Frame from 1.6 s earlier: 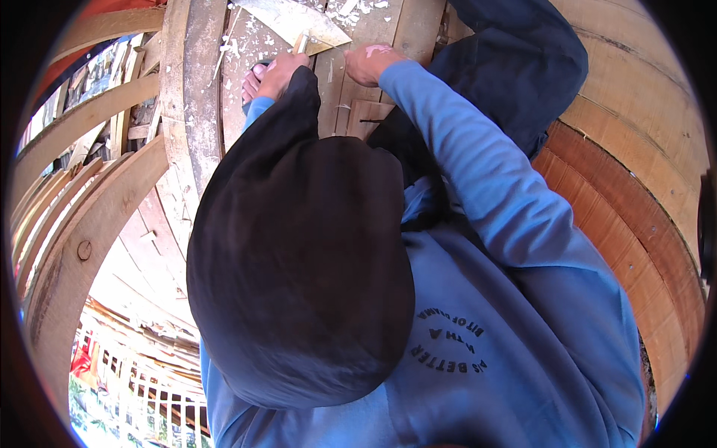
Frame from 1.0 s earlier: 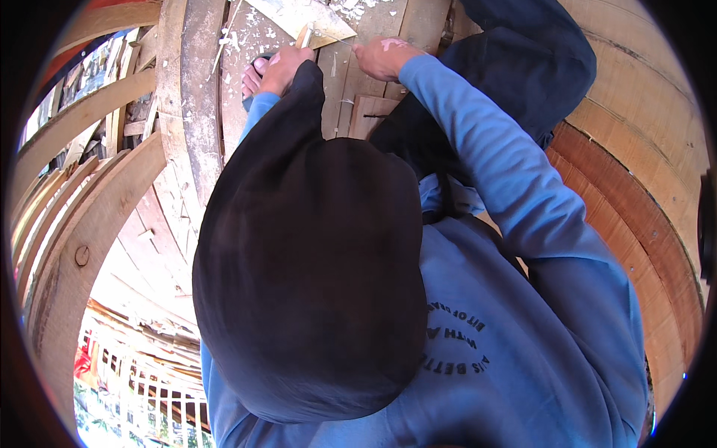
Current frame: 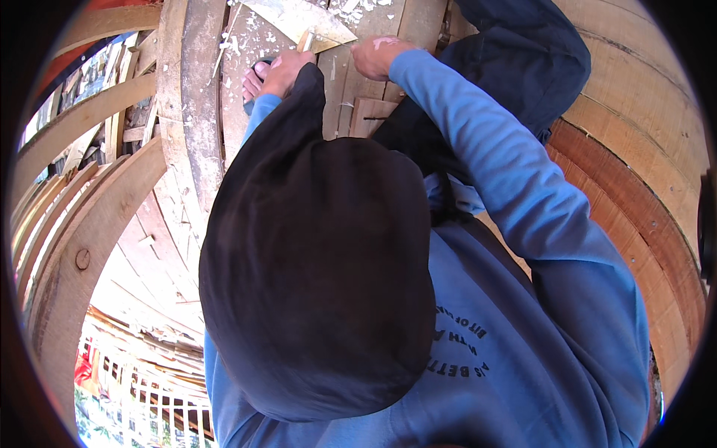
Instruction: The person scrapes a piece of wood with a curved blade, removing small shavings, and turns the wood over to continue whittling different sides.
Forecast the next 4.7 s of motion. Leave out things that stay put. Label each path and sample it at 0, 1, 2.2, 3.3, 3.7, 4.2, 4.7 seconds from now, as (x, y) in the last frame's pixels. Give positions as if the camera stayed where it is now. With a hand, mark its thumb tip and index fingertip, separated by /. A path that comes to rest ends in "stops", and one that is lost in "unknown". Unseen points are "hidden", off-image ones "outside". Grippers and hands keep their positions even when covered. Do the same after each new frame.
notched flat piece of wood: (305, 44) (307, 42) (267, 53) (269, 44) (283, 52) stops
curved carving knife: hidden (335, 40) (330, 8) (307, 26) (314, 34) stops
left hand: (309, 66)/(299, 64) (313, 65)/(303, 61) (293, 56)/(257, 57) (282, 53)/(278, 58) (291, 66)/(285, 70) (293, 70)/(290, 76) (290, 71)/(285, 79)
right hand: (348, 52)/(367, 58) (350, 47)/(362, 50) (348, 18)/(354, 52) (332, 32)/(355, 52) (338, 42)/(360, 59) (336, 49)/(352, 62) (335, 42)/(354, 57)

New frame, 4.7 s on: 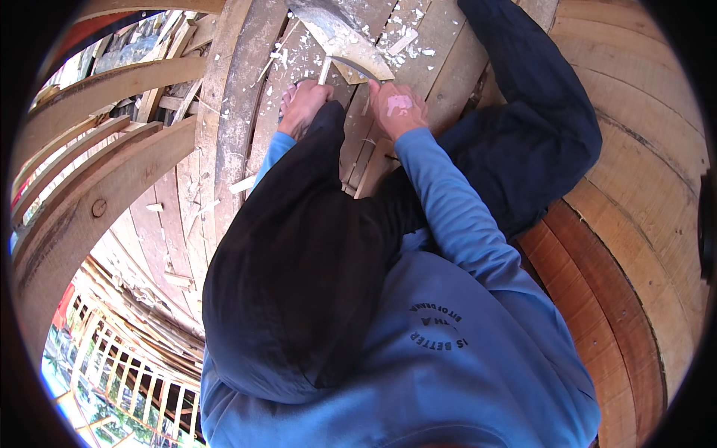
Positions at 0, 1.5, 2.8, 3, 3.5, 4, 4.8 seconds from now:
notched flat piece of wood: (324, 75) (316, 74) (319, 81) (321, 80) (324, 82) (328, 85) (347, 79)
curved carving knife: (357, 68) (379, 49) (369, 58) (368, 57) (368, 60) (367, 63) (378, 78)
left hand: (327, 96)/(321, 100) (332, 85)/(305, 80) (329, 91)/(307, 83) (330, 92)/(307, 83) (331, 94)/(307, 83) (333, 102)/(314, 84) (348, 96)/(339, 98)
right hand: (373, 81)/(387, 98) (391, 67)/(389, 88) (380, 76)/(387, 97) (380, 76)/(387, 97) (380, 79)/(387, 100) (380, 81)/(386, 105) (394, 89)/(409, 109)

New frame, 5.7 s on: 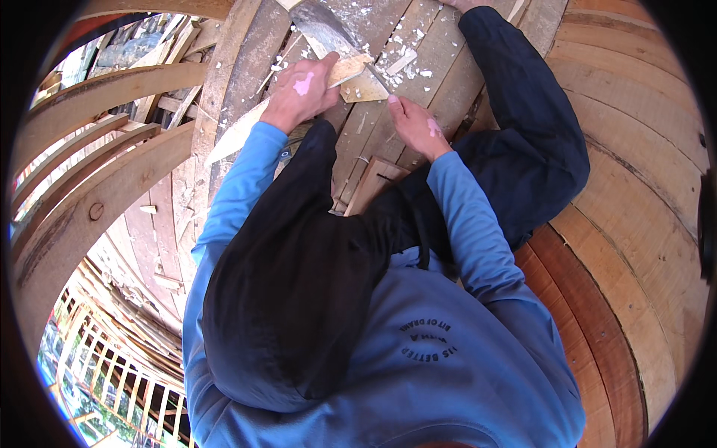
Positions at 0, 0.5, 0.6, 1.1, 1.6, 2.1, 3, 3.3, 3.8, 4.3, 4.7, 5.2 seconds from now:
notched flat piece of wood: (280, 103) (280, 104) (280, 105) (337, 73) (339, 75) (320, 112) (202, 43) (222, 41) (234, 44) (226, 62) (313, 57) (336, 95)
curved carving knife: (381, 82) (377, 81) (377, 81) (377, 80) (377, 82) (379, 77) (385, 66) (386, 70) (384, 71) (387, 73) (388, 55) (370, 84)
left hand: (333, 86)/(332, 59) (333, 87)/(328, 62) (333, 87)/(325, 64) (337, 91)/(325, 65) (339, 89)/(325, 65) (341, 59)/(348, 83) (144, 2)/outside outside outside outside (313, 49)/(307, 60) (353, 93)/(336, 92)
right hand: (390, 98)/(397, 113) (387, 98)/(395, 110) (387, 97)/(396, 110) (389, 96)/(397, 110) (389, 97)/(395, 112) (389, 94)/(392, 109) (392, 85)/(395, 103) (393, 83)/(396, 101) (394, 86)/(396, 104) (393, 86)/(394, 105) (398, 77)/(394, 103) (387, 102)/(396, 121)

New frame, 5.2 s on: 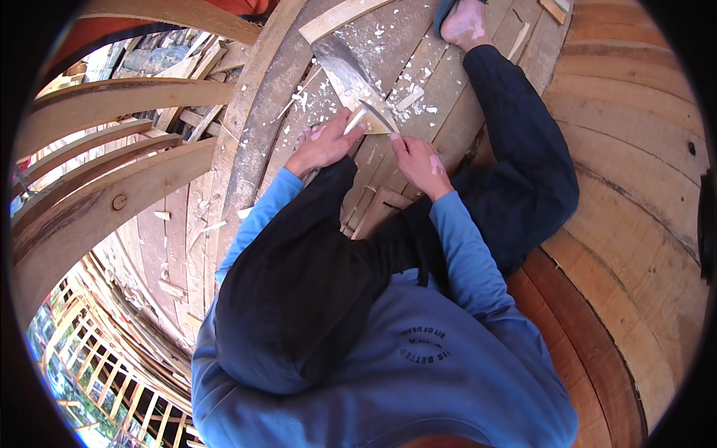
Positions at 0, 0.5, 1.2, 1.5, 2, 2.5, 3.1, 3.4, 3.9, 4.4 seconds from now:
notched flat piece of wood: (348, 127) (351, 124) (348, 113) (340, 107) (356, 116) (364, 121) (366, 121) (364, 117) stops
curved carving knife: (380, 118) (381, 127) (371, 119) (361, 113) (386, 88) (384, 123) (383, 123) (382, 123) (382, 126) (380, 118)
left hand: (364, 125)/(349, 123) (355, 127)/(340, 128) (350, 129)/(341, 130) (344, 123)/(335, 122) (363, 134)/(352, 135) (363, 129)/(353, 135) (363, 133)/(354, 136) (362, 133)/(353, 133) stops
right hand: (394, 135)/(401, 153) (394, 143)/(403, 161) (385, 135)/(392, 148) (374, 131)/(379, 145) (399, 109)/(407, 126) (392, 136)/(402, 156) (392, 141)/(399, 149) (385, 150)/(389, 146) (386, 147)/(393, 153) (388, 142)/(393, 141)

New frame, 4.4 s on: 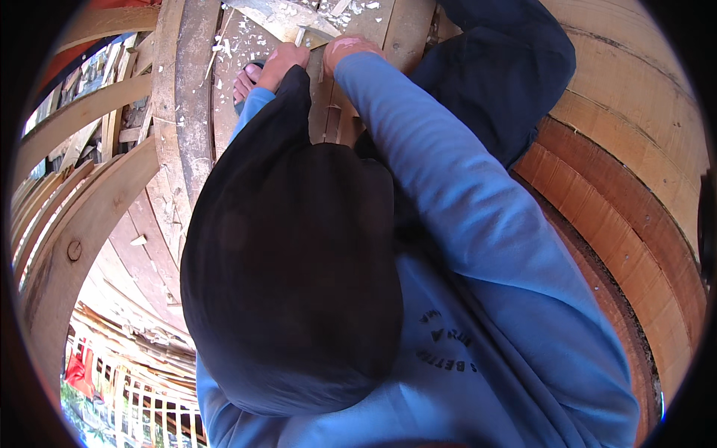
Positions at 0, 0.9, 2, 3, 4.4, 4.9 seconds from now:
left hand: (303, 57)/(298, 58) (305, 54)/(294, 60) (304, 62)/(298, 61) (304, 51)/(291, 56) (294, 56)/(281, 67) (299, 54)/(290, 64)

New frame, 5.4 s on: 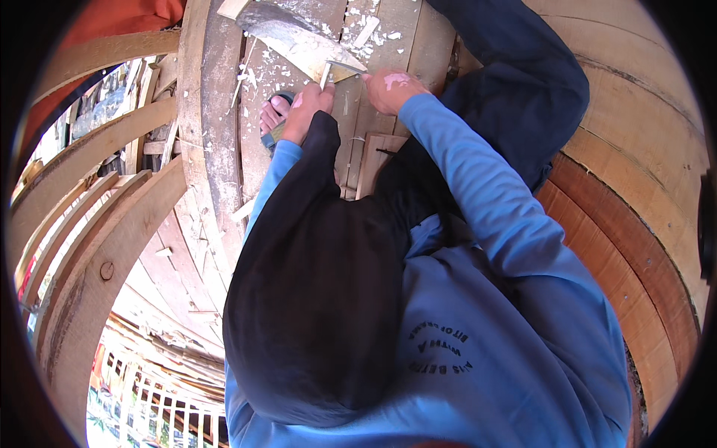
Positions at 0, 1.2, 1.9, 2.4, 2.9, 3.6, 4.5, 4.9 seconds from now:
right hand: (367, 82)/(378, 86) (362, 89)/(366, 87) (363, 87)/(367, 83) (365, 90)/(368, 83) (369, 91)/(369, 87) (371, 94)/(369, 89) (360, 84)/(360, 77) (363, 83)/(368, 80)

